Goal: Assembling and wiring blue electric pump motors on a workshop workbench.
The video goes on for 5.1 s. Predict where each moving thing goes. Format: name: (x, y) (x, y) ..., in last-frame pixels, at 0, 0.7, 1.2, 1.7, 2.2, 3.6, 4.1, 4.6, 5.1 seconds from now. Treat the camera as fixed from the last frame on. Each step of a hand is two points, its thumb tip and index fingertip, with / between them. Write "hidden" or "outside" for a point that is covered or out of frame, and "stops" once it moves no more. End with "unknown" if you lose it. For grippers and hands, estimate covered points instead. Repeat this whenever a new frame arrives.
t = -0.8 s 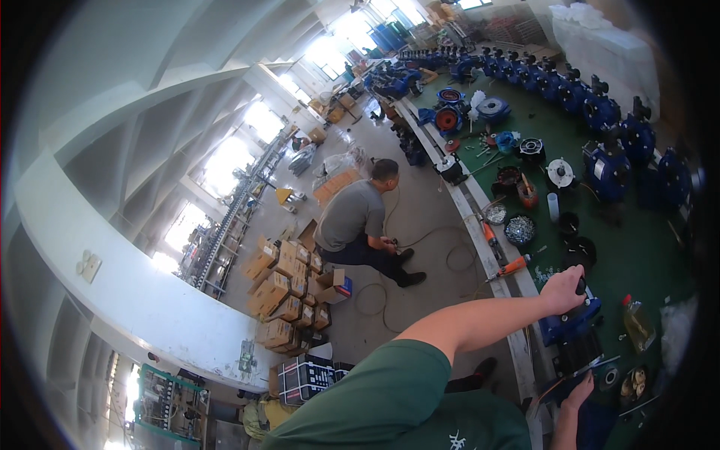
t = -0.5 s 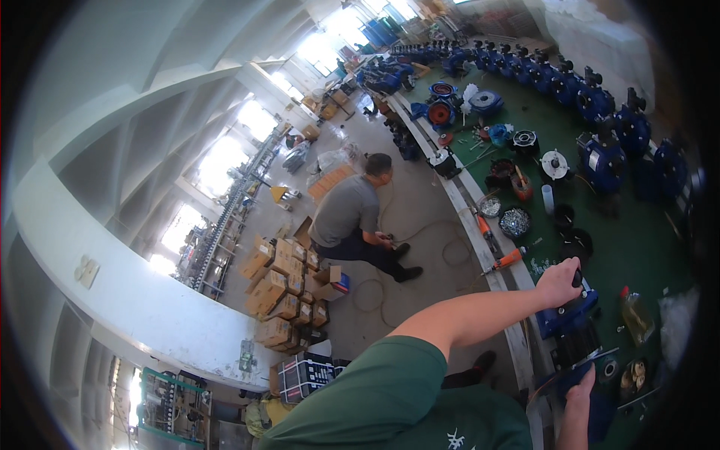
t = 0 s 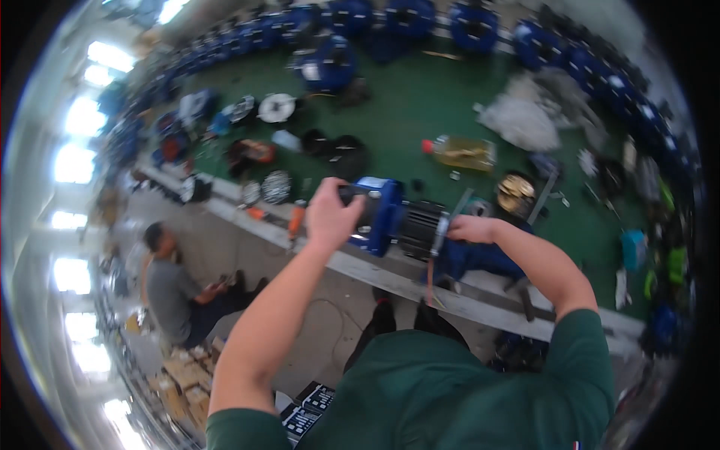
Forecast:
blue cloth: (481, 254) (536, 243) (565, 240) stops
green-handled pliers: hidden (585, 297) (585, 297) (563, 305) (455, 262) (438, 252) (441, 248) (430, 260) (445, 251)
left hand: (361, 197)/(343, 186) (354, 193)/(341, 184) (352, 191)/(338, 183) (356, 190)/(341, 180) (345, 183)/(332, 174) (349, 184)/(334, 174) stops
right hand: (447, 238)/(446, 241) (587, 235)/(586, 222) (553, 307)/(564, 306) (540, 309)/(543, 297) (445, 278)/(448, 257) (440, 268)/(447, 263) (448, 260)/(454, 249) (439, 270)/(444, 263) (455, 264)/(459, 253)

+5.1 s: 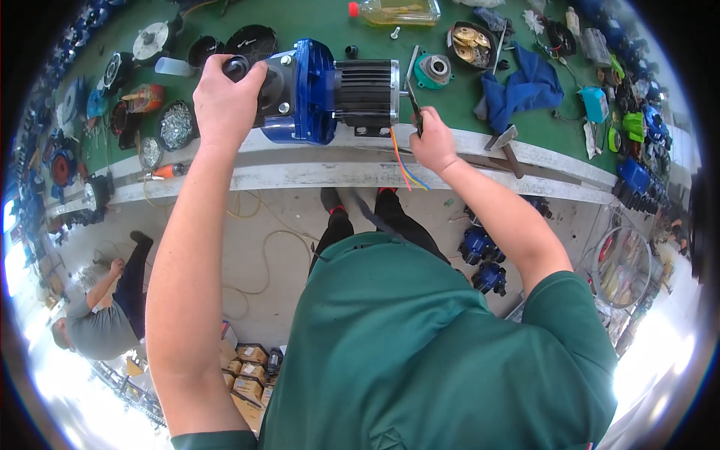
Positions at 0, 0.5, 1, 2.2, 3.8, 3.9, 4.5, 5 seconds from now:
blue pump with black finned motor: (317, 92) (315, 94) (315, 94) (318, 93) (352, 85) stops
green-handled pliers: (415, 111) (413, 122) (416, 107) (411, 140) (542, 148) stops
left hand: (263, 64)/(235, 61) (262, 65)/(234, 62) (260, 67)/(234, 65) (258, 65)/(234, 63) (574, 400)/(594, 372) (574, 409)/(600, 368) (295, 173)/(292, 149) (345, 145)/(370, 110)
right hand: (416, 132)/(417, 118) (407, 153)/(406, 138) (421, 127)/(419, 114) (398, 134)/(392, 136) (464, 214)/(464, 203) (504, 280)/(501, 266) (385, 72)/(409, 43) outside

